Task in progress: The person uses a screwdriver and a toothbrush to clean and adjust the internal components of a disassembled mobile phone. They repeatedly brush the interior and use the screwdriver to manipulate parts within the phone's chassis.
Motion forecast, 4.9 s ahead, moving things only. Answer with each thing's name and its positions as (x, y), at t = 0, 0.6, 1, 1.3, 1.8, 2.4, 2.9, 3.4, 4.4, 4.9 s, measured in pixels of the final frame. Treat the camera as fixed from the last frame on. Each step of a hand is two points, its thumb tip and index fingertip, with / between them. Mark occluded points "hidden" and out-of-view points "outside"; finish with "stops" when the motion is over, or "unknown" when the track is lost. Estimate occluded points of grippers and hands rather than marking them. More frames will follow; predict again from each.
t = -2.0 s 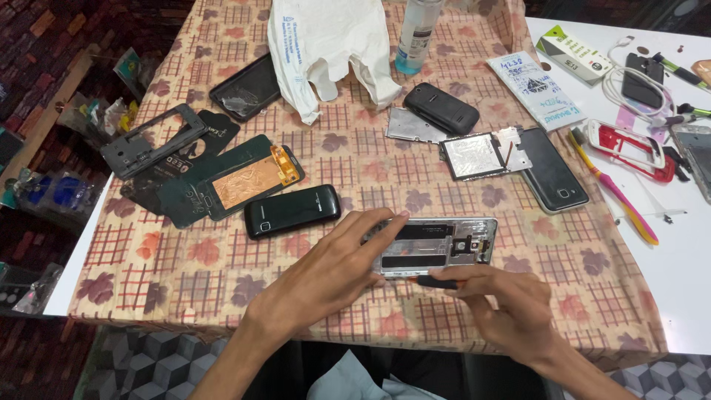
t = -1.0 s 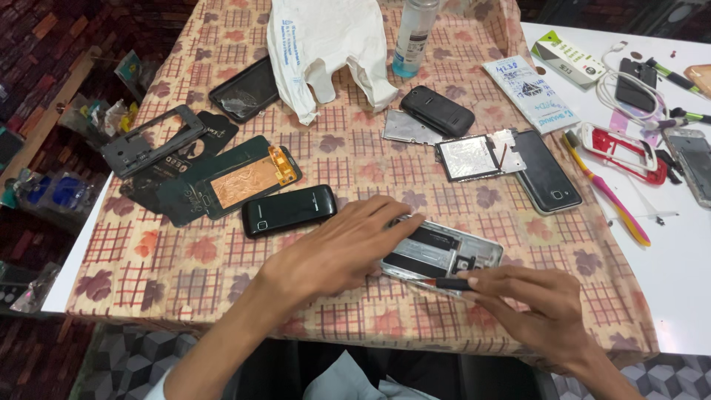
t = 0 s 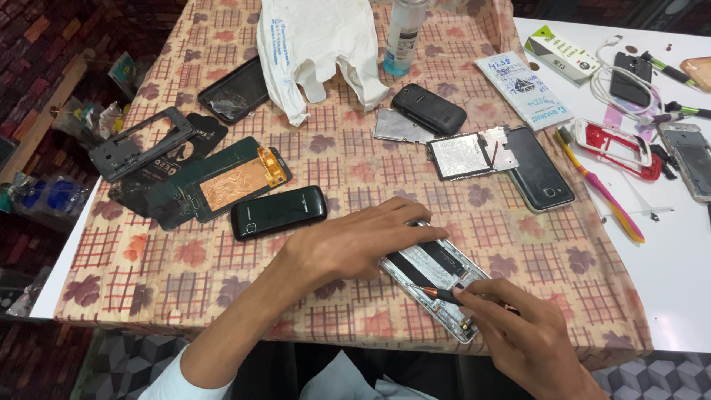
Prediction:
black and orange screwdriver: (458, 299) (458, 301) (435, 301) (449, 313) (449, 310) (457, 317) (446, 304) (433, 291) (443, 305) (448, 304)
left hand: (374, 275)/(445, 229) (376, 260)/(446, 231) (378, 253)/(443, 232) (371, 246)/(442, 229) (375, 246)/(443, 228) (376, 247)/(444, 228) stops
right hand: (474, 313)/(460, 290) (480, 325)/(452, 293) (452, 323)/(426, 289) (475, 341)/(444, 304) (467, 332)/(444, 300) (477, 338)/(451, 308) (472, 329)/(440, 293) (456, 318)/(434, 283) (462, 325)/(434, 289) (463, 324)/(440, 293)

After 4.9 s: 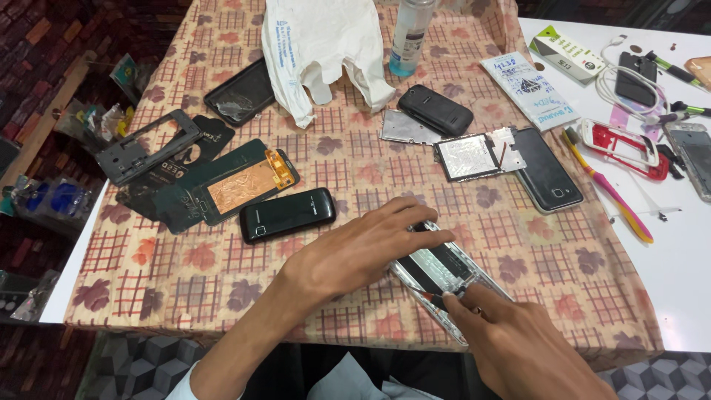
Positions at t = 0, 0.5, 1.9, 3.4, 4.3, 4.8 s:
silver phone chassis with black strips: (443, 273) (441, 268) (432, 241) (460, 235) (436, 281) (429, 282)
black and orange screwdriver: (458, 308) (441, 299) (569, 277) (535, 249) (522, 302) (485, 308)
left hand: (384, 256)/(454, 230) (380, 258)/(450, 233) (386, 276)/(422, 206) (442, 259)/(433, 233) (377, 242)/(423, 210) (374, 241)/(419, 205)
right hand: (473, 327)/(449, 297) (450, 322)/(433, 285) (562, 280)/(546, 272) (502, 251)/(514, 249) (512, 292)/(496, 258) (469, 292)/(467, 258)

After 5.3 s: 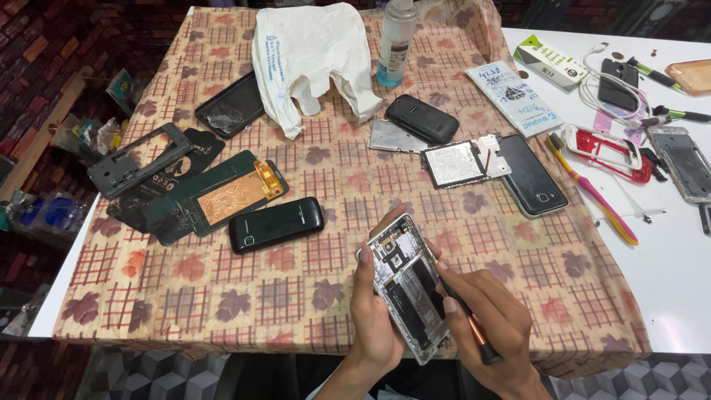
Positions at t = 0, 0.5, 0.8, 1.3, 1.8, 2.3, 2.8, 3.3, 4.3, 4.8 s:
silver phone chassis with black strips: (413, 288) (415, 296) (422, 301) (423, 305) (425, 312) (411, 308) (403, 305) (399, 300) (395, 296) (393, 294)
black and orange screwdriver: (465, 311) (454, 308) (465, 308) (475, 312) (487, 312) (423, 357) (415, 372) (417, 377) stops
left hand: (359, 248)/(404, 213) (368, 248)/(417, 223) (373, 250)/(426, 228) (373, 252)/(434, 234) (373, 256)/(446, 239) (345, 249)/(429, 226) (325, 252)/(410, 221) (322, 251)/(401, 216) (320, 249)/(392, 214) (318, 252)/(390, 219)
right hand: (448, 296)/(444, 263) (442, 286)/(441, 255) (447, 283)/(450, 254) (454, 290)/(454, 259) (471, 290)/(471, 264) (434, 378)/(416, 355) (423, 389)/(421, 358) (421, 393)/(419, 361) stops

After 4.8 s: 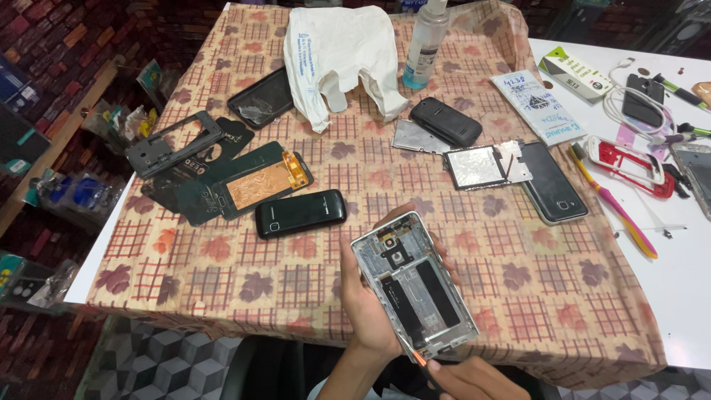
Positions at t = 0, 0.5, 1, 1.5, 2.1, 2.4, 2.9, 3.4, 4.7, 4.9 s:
silver phone chassis with black strips: (414, 287) (417, 288) (421, 287) (425, 290) (425, 293) (428, 298) (431, 301) (433, 303) stops
black and orange screwdriver: (431, 376) (434, 384) (434, 385) (429, 372) (427, 367) (424, 358) (425, 353) (430, 357) (430, 333) (428, 346)
left hand: (343, 242)/(415, 215) (345, 237)/(419, 209) (349, 238)/(423, 210) (356, 239)/(431, 217) (357, 239)/(434, 216) (363, 241)/(443, 220) (367, 243)/(449, 226) (375, 242)/(455, 233) (381, 248)/(458, 242) (379, 248)/(461, 249)
right hand: (436, 383)/(429, 357) (440, 390)/(429, 370) (436, 389)/(431, 371) (440, 387)/(433, 366) (430, 381)/(426, 353) (427, 373)/(426, 345) (430, 362)/(429, 338) (429, 363)/(427, 339) (431, 334)/(431, 310) (428, 344)/(428, 323)

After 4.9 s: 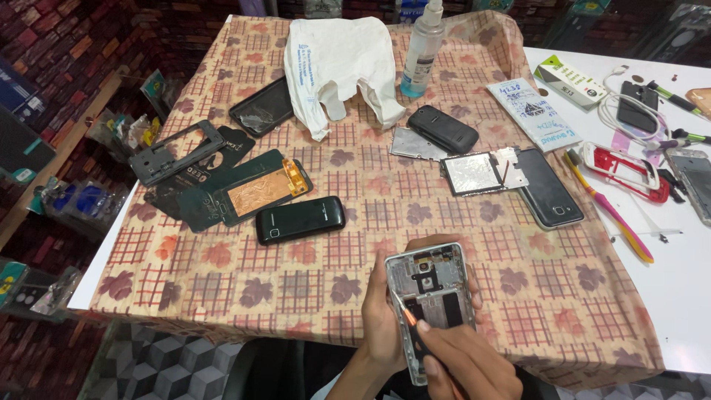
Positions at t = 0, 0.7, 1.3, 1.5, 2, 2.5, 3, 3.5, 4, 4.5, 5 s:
silver phone chassis with black strips: (432, 309) (441, 311) (443, 308) (441, 307) (436, 303) (429, 294) (421, 273) (450, 261) (443, 250) (452, 253) (449, 257)
black and orange screwdriver: (428, 348) (431, 339) (416, 333) (415, 330) (408, 328) (422, 325) (484, 283) (515, 272) (503, 259) (499, 245) (509, 273)
left hand: (379, 251)/(460, 252) (388, 254)/(460, 251) (389, 253)/(459, 244) (386, 252)/(458, 244) (377, 255)/(449, 240) (369, 259)/(440, 236) (357, 257)/(392, 213) (413, 302)/(409, 217) (402, 294)/(422, 209) (407, 288)/(409, 216) (403, 296)/(407, 223)
right hand: (427, 346)/(427, 325) (429, 342)/(429, 320) (404, 330)/(412, 308) (407, 326)/(414, 307) (399, 330)/(406, 308) (411, 326)/(420, 304) (442, 323)/(471, 295) (471, 316)/(495, 288) (487, 284)/(497, 274) (491, 293)/(489, 261) (514, 288)/(490, 263)

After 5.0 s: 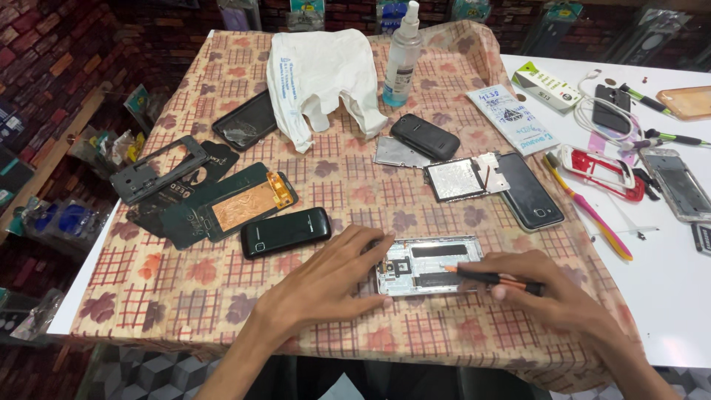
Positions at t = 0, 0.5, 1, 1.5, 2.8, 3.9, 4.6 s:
black and orange screwdriver: (489, 278) (475, 283) (470, 280) (464, 279) (456, 275) (581, 251) (633, 212)
right hand: (494, 292)/(471, 269) (468, 290)/(454, 279) (460, 289)/(448, 283) (455, 286)/(442, 282) (446, 284)/(432, 280) (564, 267)/(562, 251) (640, 220)/(643, 211)

